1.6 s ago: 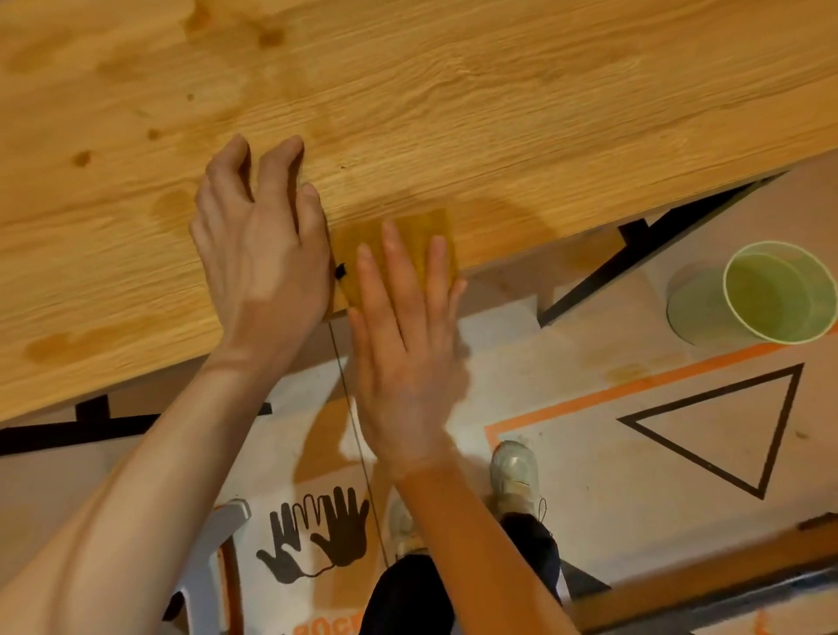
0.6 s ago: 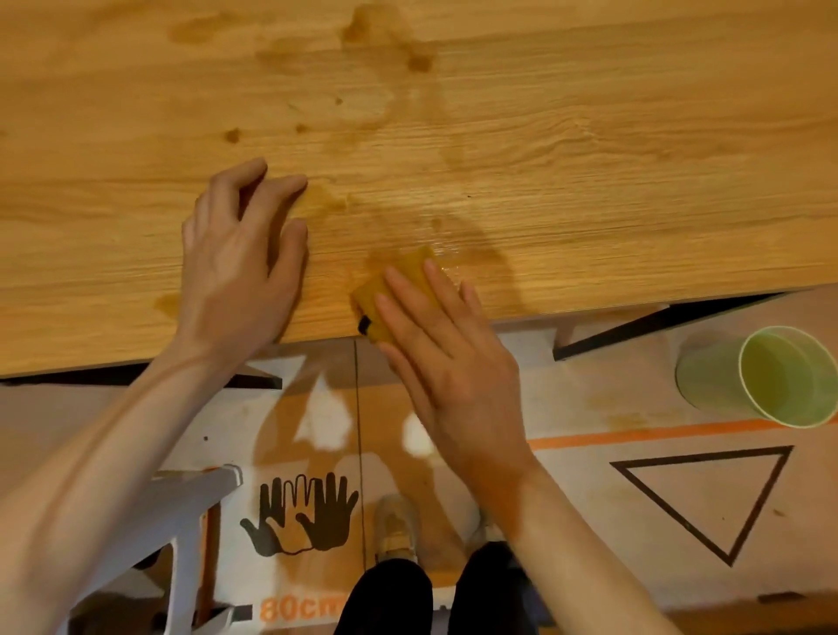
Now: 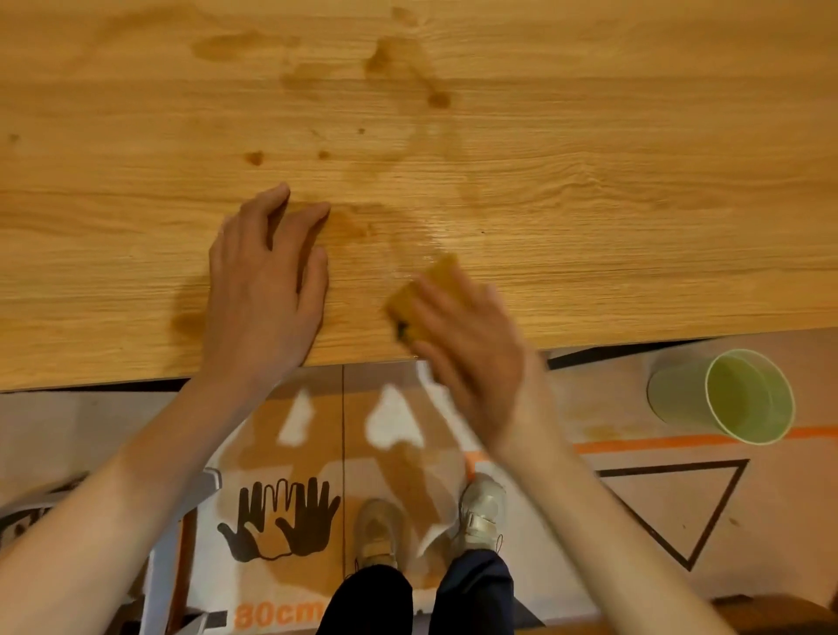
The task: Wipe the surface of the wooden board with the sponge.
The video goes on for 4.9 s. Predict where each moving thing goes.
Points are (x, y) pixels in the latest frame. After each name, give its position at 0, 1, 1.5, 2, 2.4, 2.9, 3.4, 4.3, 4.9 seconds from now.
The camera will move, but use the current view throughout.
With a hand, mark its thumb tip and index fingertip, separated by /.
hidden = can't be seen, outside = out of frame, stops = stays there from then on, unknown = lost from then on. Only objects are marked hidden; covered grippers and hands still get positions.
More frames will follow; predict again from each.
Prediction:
yellow sponge: (428, 299) (391, 242) (355, 186) (391, 137) (430, 157) (426, 131) (485, 123) (506, 90) (401, 54)
left hand: (315, 246)/(312, 205) (299, 250)/(312, 203) (292, 251)/(302, 200) (298, 244)/(301, 202) (299, 244)/(301, 204) (299, 245)/(301, 206) (267, 175)/(262, 144) stops
right hand: (417, 337)/(408, 294) (371, 274)/(366, 228) (338, 212)/(329, 175) (371, 161)/(363, 117) (415, 186)/(405, 140) (408, 158)/(402, 120) (463, 144)/(464, 108) (485, 106)/(501, 78) (377, 69)/(391, 36)

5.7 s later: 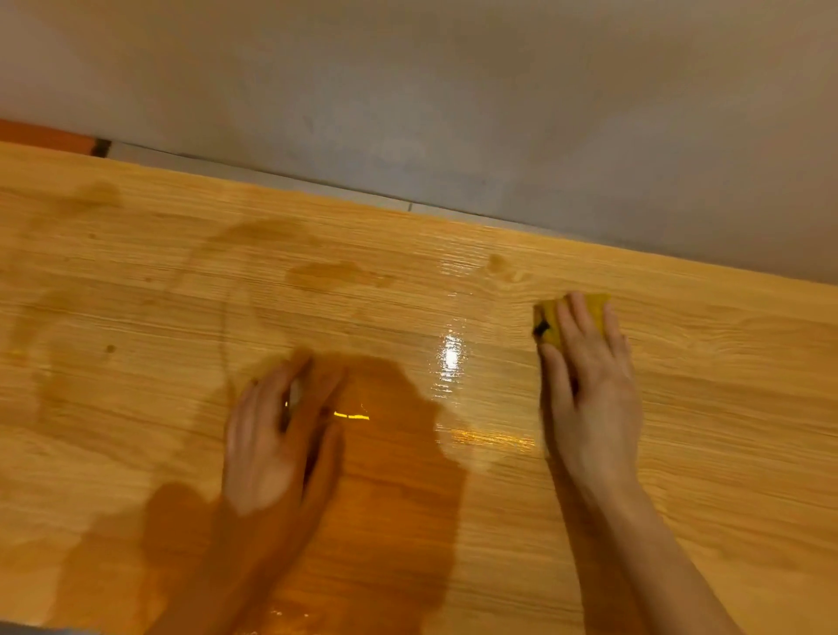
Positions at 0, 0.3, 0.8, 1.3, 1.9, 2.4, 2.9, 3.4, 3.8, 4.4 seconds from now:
yellow sponge: (574, 322) (534, 293) (529, 263) (522, 234) (384, 203) (359, 218) (352, 199) (313, 269) (274, 304) (297, 192)
left hand: (330, 421)/(333, 364) (323, 351)/(320, 307) (318, 350)/(317, 304) (320, 349)/(315, 301) (321, 349)/(320, 303) (322, 350)/(306, 304) (190, 367)/(175, 324) (156, 376)/(142, 336) stops
right hand: (551, 348)/(562, 303) (508, 307)/(524, 266) (508, 280)/(523, 241) (499, 250)/(511, 213) (368, 215)/(371, 178) (342, 242)/(341, 202) (331, 211)/(338, 176) (294, 293)/(294, 250) (260, 333)/(256, 288) (278, 208)/(286, 171)

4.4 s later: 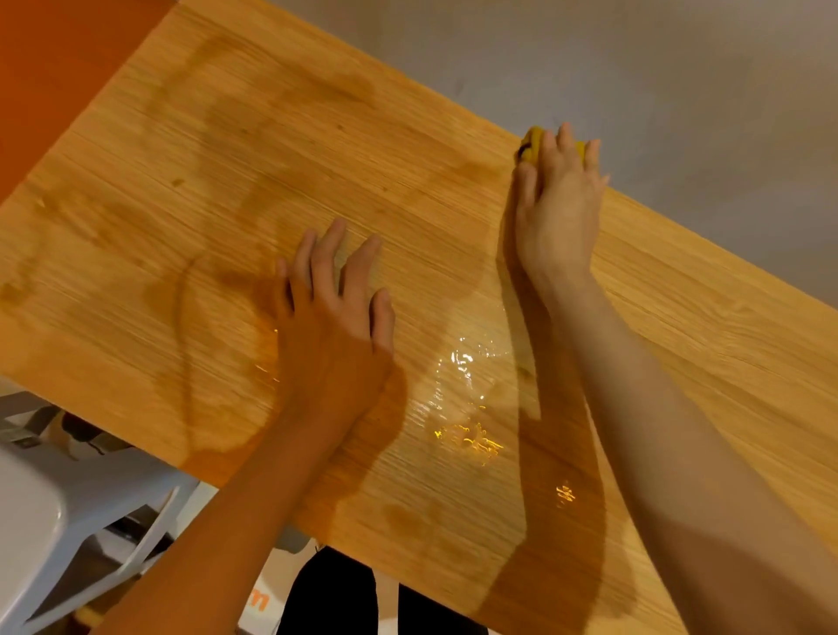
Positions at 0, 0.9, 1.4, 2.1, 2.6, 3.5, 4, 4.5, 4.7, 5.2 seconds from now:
yellow sponge: (557, 153) (522, 274) (528, 359) (573, 457) (548, 473) (609, 567) (552, 607) (516, 612) (354, 524) (358, 536)
left hand: (376, 288)/(365, 238) (375, 288)/(362, 236) (373, 287)/(363, 235) (373, 289)/(363, 237) (351, 379)/(353, 328) (329, 413)/(328, 362) (318, 421)/(323, 364) (218, 399)/(231, 345) (219, 397)/(234, 340) (227, 392)/(239, 341)
right hand: (536, 162)/(548, 128) (500, 296)/(511, 251) (502, 381)/(516, 336) (538, 473)/(571, 427) (515, 483)/(534, 432) (583, 590)/(595, 532) (524, 630)/(542, 570) (498, 625)/(493, 598) (353, 536)/(327, 519) (349, 548)/(328, 518)

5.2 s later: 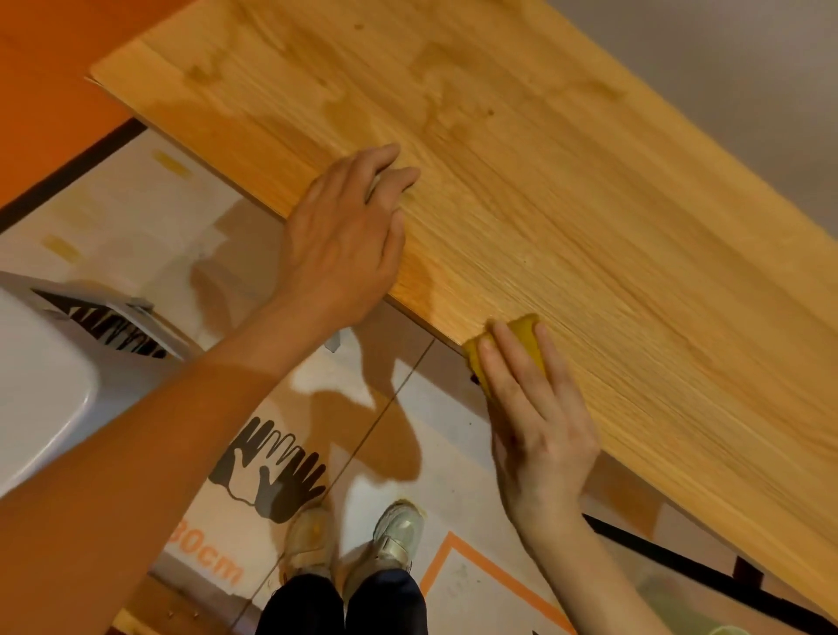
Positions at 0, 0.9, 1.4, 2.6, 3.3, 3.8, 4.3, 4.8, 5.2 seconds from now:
yellow sponge: (508, 355) (380, 273) (378, 226) (456, 92) (584, 182) (572, 169) (593, 140) (603, 111) (612, 92)
left hand: (398, 205)/(405, 170) (317, 121)/(333, 95) (312, 123)/(334, 97) (336, 129)/(334, 99) (376, 58)/(383, 41) (372, 65)/(388, 42) (370, 72)/(385, 49) (379, 56)/(391, 42) outside
right hand: (489, 375)/(484, 333) (364, 313)/(354, 257) (347, 249)/(351, 202) (432, 105)/(439, 71) (541, 195)/(576, 163) (536, 178)/(569, 153) (564, 144)/(592, 127) (577, 113)/(597, 100) (589, 100)/(603, 82)

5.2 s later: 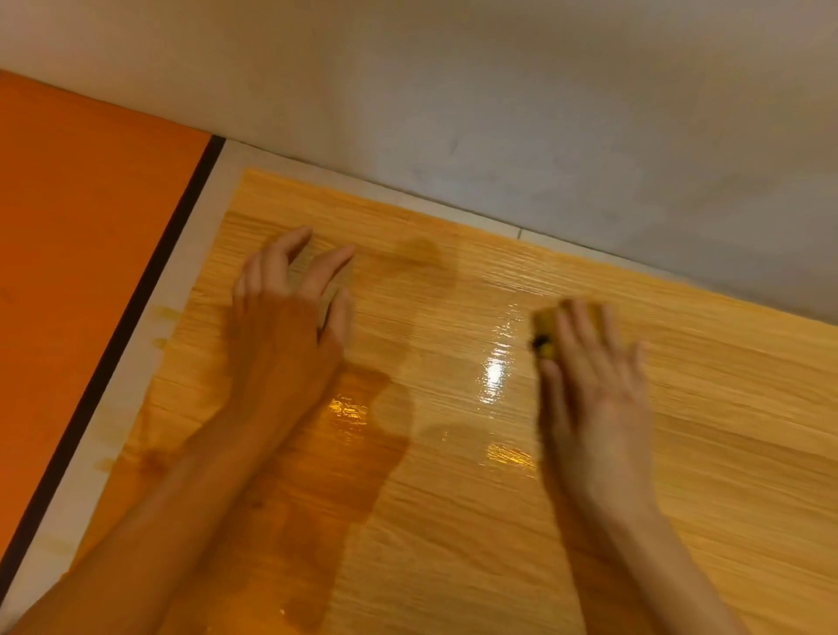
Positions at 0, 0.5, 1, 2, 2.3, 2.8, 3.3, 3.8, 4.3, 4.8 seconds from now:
yellow sponge: (575, 334) (577, 290) (571, 260) (403, 194) (460, 208) (280, 161) (225, 288) (227, 246) (323, 202) (404, 221)
left hand: (340, 290)/(340, 246) (345, 283)/(343, 243) (348, 286)/(346, 239) (345, 283)/(318, 237) (345, 286)/(318, 237) (229, 409)/(201, 359) (213, 416)/(187, 369) stops
right hand: (550, 358)/(560, 310) (549, 314)/(563, 267) (546, 286)/(555, 243) (374, 179)/(386, 191) (439, 204)/(442, 222) (246, 155)/(266, 160) (223, 324)/(196, 290) (218, 278)/(206, 241) (297, 220)/(302, 181) (382, 238)/(385, 204)

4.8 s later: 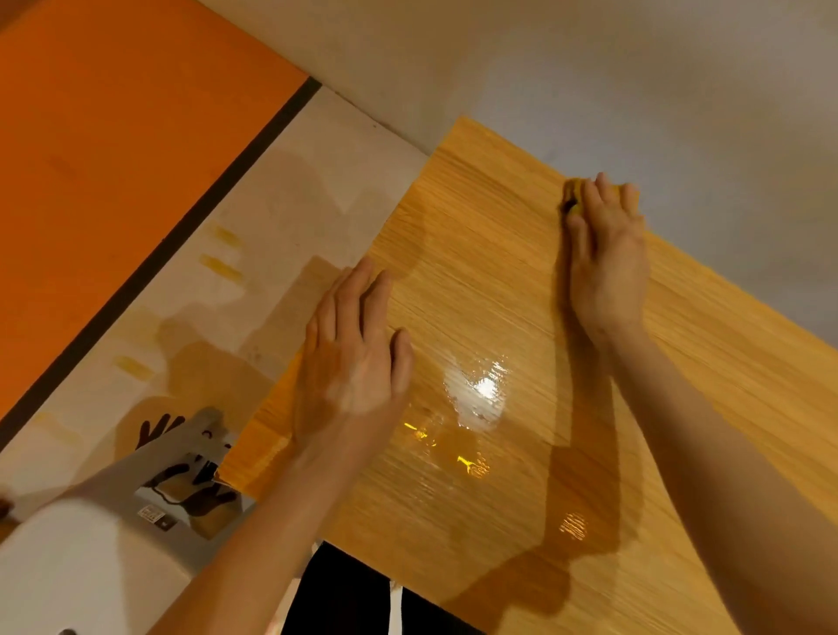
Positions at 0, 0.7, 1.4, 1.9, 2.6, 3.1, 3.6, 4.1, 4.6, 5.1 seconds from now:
yellow sponge: (601, 204) (485, 296) (342, 323) (366, 386) (488, 362) (501, 462) (460, 600) (445, 515) (256, 471) (280, 477)
left hand: (393, 328)/(376, 275) (359, 417)/(316, 370) (360, 409)/(315, 369) (322, 461)/(279, 414) (324, 455)/(283, 412) (320, 458)/(284, 412) (317, 464)/(288, 412) (291, 504)/(212, 480) (277, 519)/(217, 489) (269, 538)/(231, 478)
right hand: (578, 213)/(581, 185) (461, 321)/(454, 276) (350, 348)/(314, 308) (360, 436)/(329, 386) (480, 396)/(461, 349) (490, 502)/(473, 447) outside/(425, 602) (452, 562)/(413, 515) (267, 509)/(225, 467) (298, 513)/(250, 477)

